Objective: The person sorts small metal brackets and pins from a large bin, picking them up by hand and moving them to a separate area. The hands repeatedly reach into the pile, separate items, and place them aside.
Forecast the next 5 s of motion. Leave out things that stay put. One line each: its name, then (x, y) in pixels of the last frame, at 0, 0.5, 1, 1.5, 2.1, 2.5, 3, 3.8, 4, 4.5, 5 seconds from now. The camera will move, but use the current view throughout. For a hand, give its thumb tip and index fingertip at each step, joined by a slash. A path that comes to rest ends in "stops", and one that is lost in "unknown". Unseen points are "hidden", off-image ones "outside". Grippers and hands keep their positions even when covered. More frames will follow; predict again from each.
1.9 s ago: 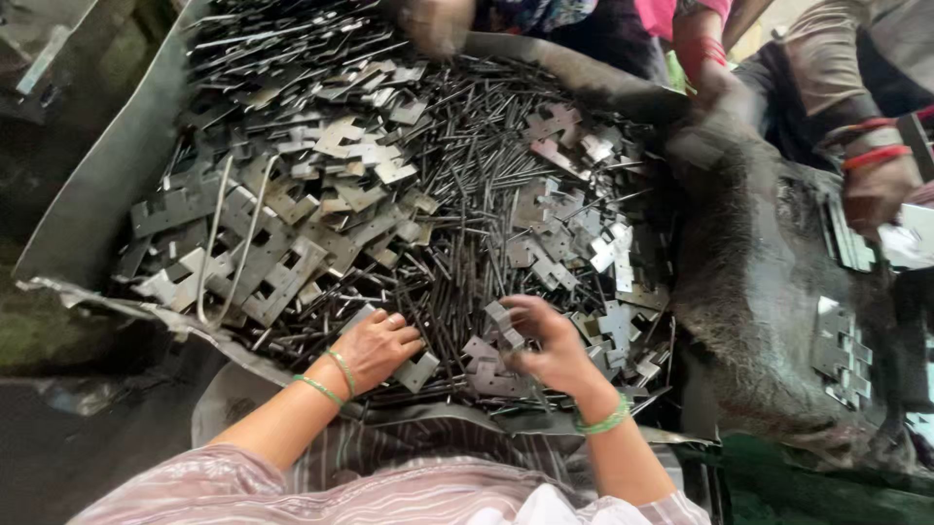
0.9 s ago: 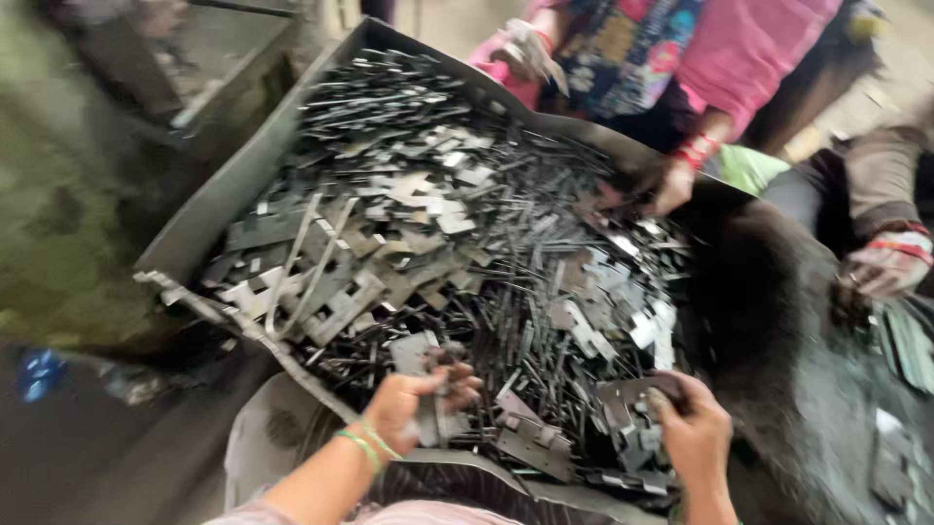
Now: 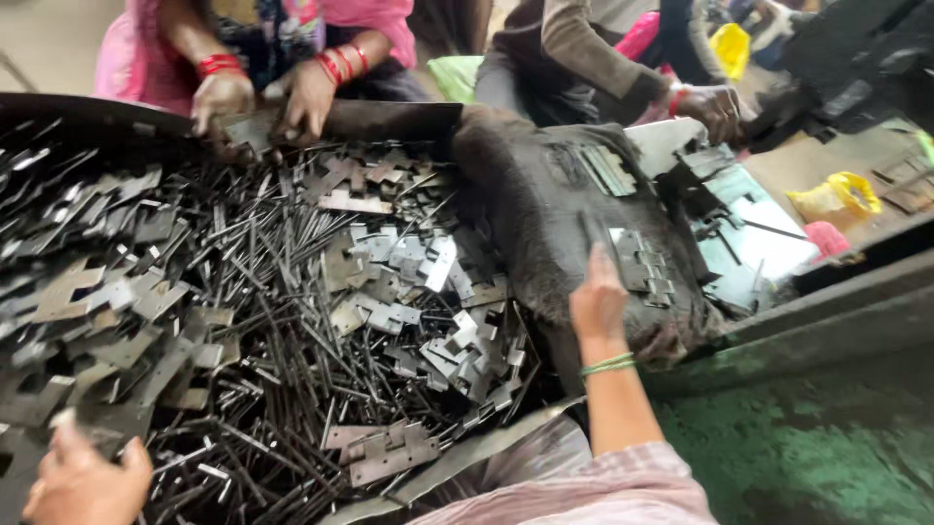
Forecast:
notched steel hinge leaf: (595, 241) (549, 273) (549, 273) (549, 273) (549, 273) (549, 273) (549, 273) hidden hidden hidden hidden
notched steel hinge leaf: (598, 245) (556, 271) (556, 271) (556, 271) (556, 271) (556, 271) hidden hidden hidden hidden hidden
notched steel hinge leaf: hidden (52, 425) (218, 444) (250, 499) (80, 521) (231, 488) (499, 289) (556, 283) (556, 283) (556, 283) hidden
notched steel hinge leaf: hidden hidden (344, 443) (454, 343) (414, 379) (291, 476) (495, 293) (573, 268) (573, 268) hidden hidden
notched steel hinge leaf: hidden hidden hidden hidden hidden hidden hidden (79, 465) (34, 477) (294, 432) outside
left hand: (142, 438)/(64, 420) (112, 414)/(49, 388) (257, 433)/(265, 399) (266, 467)/(291, 434) (172, 443)/(180, 434) (252, 413)/(286, 401) (150, 436)/(76, 425) outside/(22, 433) (58, 427)/(85, 384) (290, 434)/(293, 428) (47, 502)/(77, 489)
right hand: (592, 278)/(595, 242) (363, 434)/(341, 391) (357, 441)/(345, 427) (463, 313)/(455, 318) (447, 380)/(415, 366) (345, 479)/(287, 455) (497, 332)/(502, 295) (386, 387)/(391, 355) (401, 366)/(400, 345) (394, 323)/(395, 300) (409, 332)/(408, 329)

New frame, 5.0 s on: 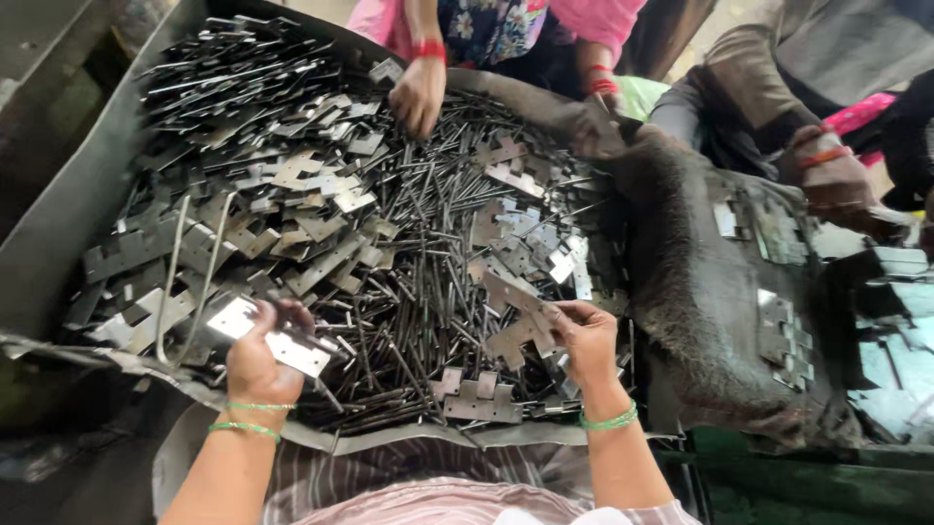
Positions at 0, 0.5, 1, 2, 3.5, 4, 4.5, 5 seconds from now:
notched steel hinge leaf: (271, 338) (371, 350) (521, 304) (736, 327) hidden hidden hidden hidden
notched steel hinge leaf: (518, 299) (513, 294) (525, 308) (742, 329) hidden hidden hidden hidden
notched steel hinge leaf: hidden hidden hidden (297, 308) (427, 358) (706, 299) (754, 331) (754, 331)
notched steel hinge leaf: hidden hidden hidden hidden (455, 388) (713, 303) (764, 333) (764, 333)
left hand: (261, 301)/(280, 302) (372, 318)/(393, 304) (424, 316)/(409, 291) (300, 312)/(295, 262) (426, 334)/(443, 330) (382, 254)/(349, 234) (389, 259)/(379, 254) (367, 313)/(374, 230)
right hand: (546, 314)/(546, 311) (544, 328)/(543, 323) (535, 344)/(531, 322) (459, 409)/(446, 378) (474, 402)/(480, 374) (693, 341)/(708, 322) (583, 356)/(587, 331) (485, 359)/(489, 324)

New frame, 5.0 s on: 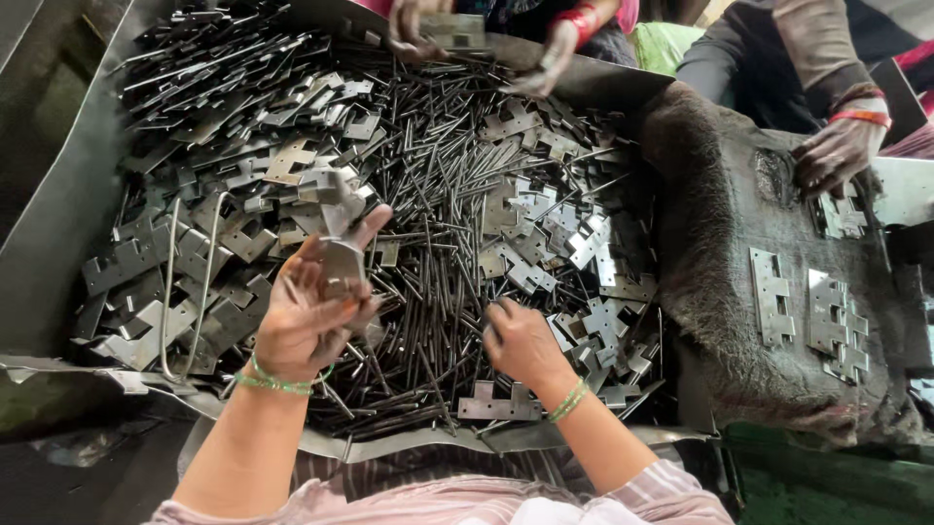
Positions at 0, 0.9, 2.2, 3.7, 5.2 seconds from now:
notched steel hinge leaf: (339, 241) (398, 302) (529, 301) (770, 289) (770, 289)
notched steel hinge leaf: hidden (573, 332) (536, 307) (783, 295) (783, 295)
notched steel hinge leaf: hidden hidden hidden (469, 362) (555, 341)
left hand: (350, 303)/(348, 215) (430, 335)/(438, 328) (431, 301)/(412, 258) (459, 360)/(479, 327) (446, 322)/(445, 281)
right hand: (494, 334)/(497, 298) (585, 367)/(562, 348) (549, 338)/(548, 292) (539, 410)/(532, 401) (587, 350)/(569, 320)

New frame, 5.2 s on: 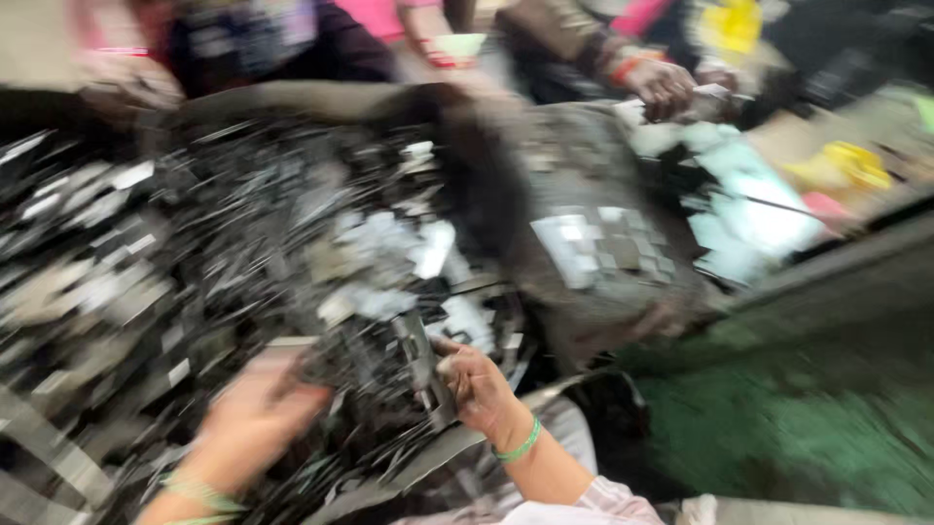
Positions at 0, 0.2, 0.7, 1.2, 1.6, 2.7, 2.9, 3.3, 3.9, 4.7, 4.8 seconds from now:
notched steel hinge leaf: (423, 367) (569, 287) (582, 257) (582, 257) (582, 257) (582, 257) hidden hidden hidden hidden hidden
notched steel hinge leaf: (429, 372) (577, 290) (594, 257) (594, 257) (594, 257) hidden hidden hidden hidden hidden hidden
notched steel hinge leaf: hidden hidden hidden (232, 399) (272, 448) (194, 523) (197, 523) (215, 519) outside (233, 522) outside
bunch of steel hinge leaves: hidden hidden hidden (471, 344) (471, 344) (453, 379) (401, 339) (344, 343) stops
bunch of steel hinge leaves: hidden hidden hidden hidden hidden hidden hidden (473, 341) (455, 313) (492, 331) (485, 334)
left hand: (303, 398)/(291, 354) (195, 343)/(132, 324) (123, 337)/(113, 340) (184, 394)/(179, 389) (264, 459)/(246, 429) outside/(199, 488) outside/(201, 488) outside/(222, 485) outside/(246, 480) outside/(254, 486) outside/(252, 488)
right hand: (448, 366)/(426, 344) (575, 296)/(574, 270) (557, 292)/(555, 269) (515, 415)/(489, 362) (538, 398)/(499, 382) (486, 375)/(470, 362) (433, 347)/(420, 320) (466, 359)/(512, 332) (467, 347)/(489, 296) (496, 337)/(491, 318) (493, 338)/(482, 315)

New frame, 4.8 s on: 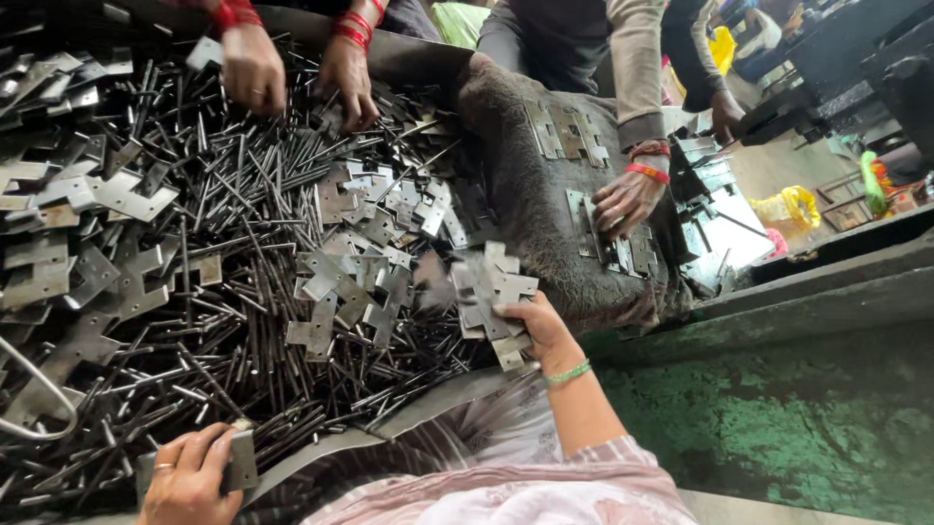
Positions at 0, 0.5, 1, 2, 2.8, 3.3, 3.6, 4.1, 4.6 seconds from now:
notched steel hinge leaf: (204, 465) (215, 456) (210, 476) (207, 491) (189, 355) (176, 337) (181, 334) (187, 333) (200, 336)
bunch of steel hinge leaves: (490, 302) (343, 278) stops
notched steel hinge leaf: hidden hidden hidden hidden hidden hidden hidden (473, 327) (445, 325)
left hand: (234, 477)/(231, 427) (232, 481)/(230, 423) (231, 491)/(229, 440) (232, 509)/(225, 450) (196, 346)/(180, 325) (195, 358)/(149, 332) (198, 360)/(157, 339) (206, 357)/(162, 331) (205, 352)/(169, 321)
right hand: (496, 307)/(486, 284) (450, 268)/(484, 237) (506, 288)/(506, 276) (473, 304)/(499, 274) (480, 298)/(500, 268) (470, 297)/(496, 280) (473, 321)/(495, 307) (486, 341)/(492, 333) (459, 346)/(444, 324)

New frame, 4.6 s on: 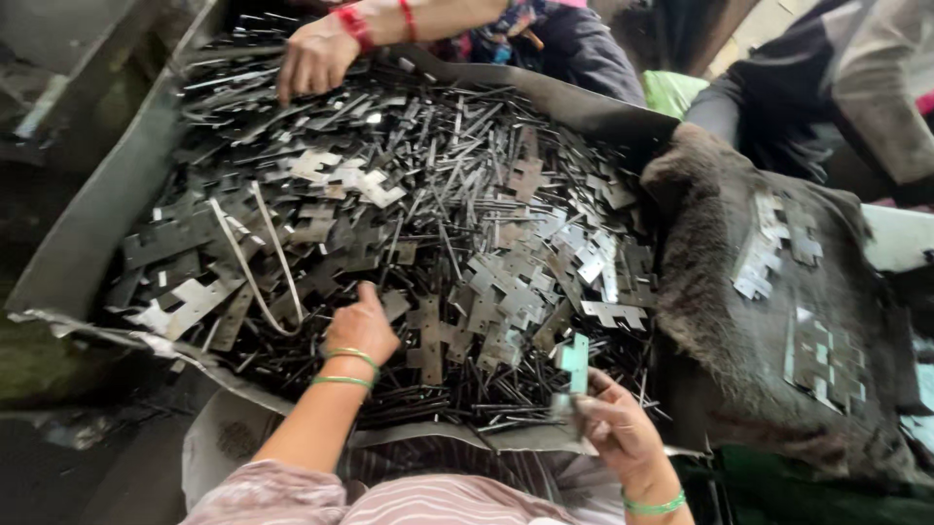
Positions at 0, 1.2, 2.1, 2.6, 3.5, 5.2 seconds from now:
notched steel hinge leaf: (379, 312) (550, 340) hidden hidden hidden hidden
notched steel hinge leaf: (574, 376) (553, 345) hidden hidden hidden hidden
notched steel hinge leaf: hidden hidden (378, 349) (314, 298) (379, 301) (596, 358)
notched steel hinge leaf: hidden hidden (506, 282) (527, 299) (575, 343) (600, 367)
left hand: (378, 325)/(364, 293) (397, 319)/(383, 275) (359, 350)/(381, 331) (304, 361)/(287, 297) (392, 287)/(399, 284) (266, 267)/(260, 251)
right hand: (582, 401)/(572, 375) (565, 332)/(556, 301) (510, 332)/(500, 290) (550, 319)/(538, 286) (591, 330)/(581, 319) (618, 385)/(597, 354)

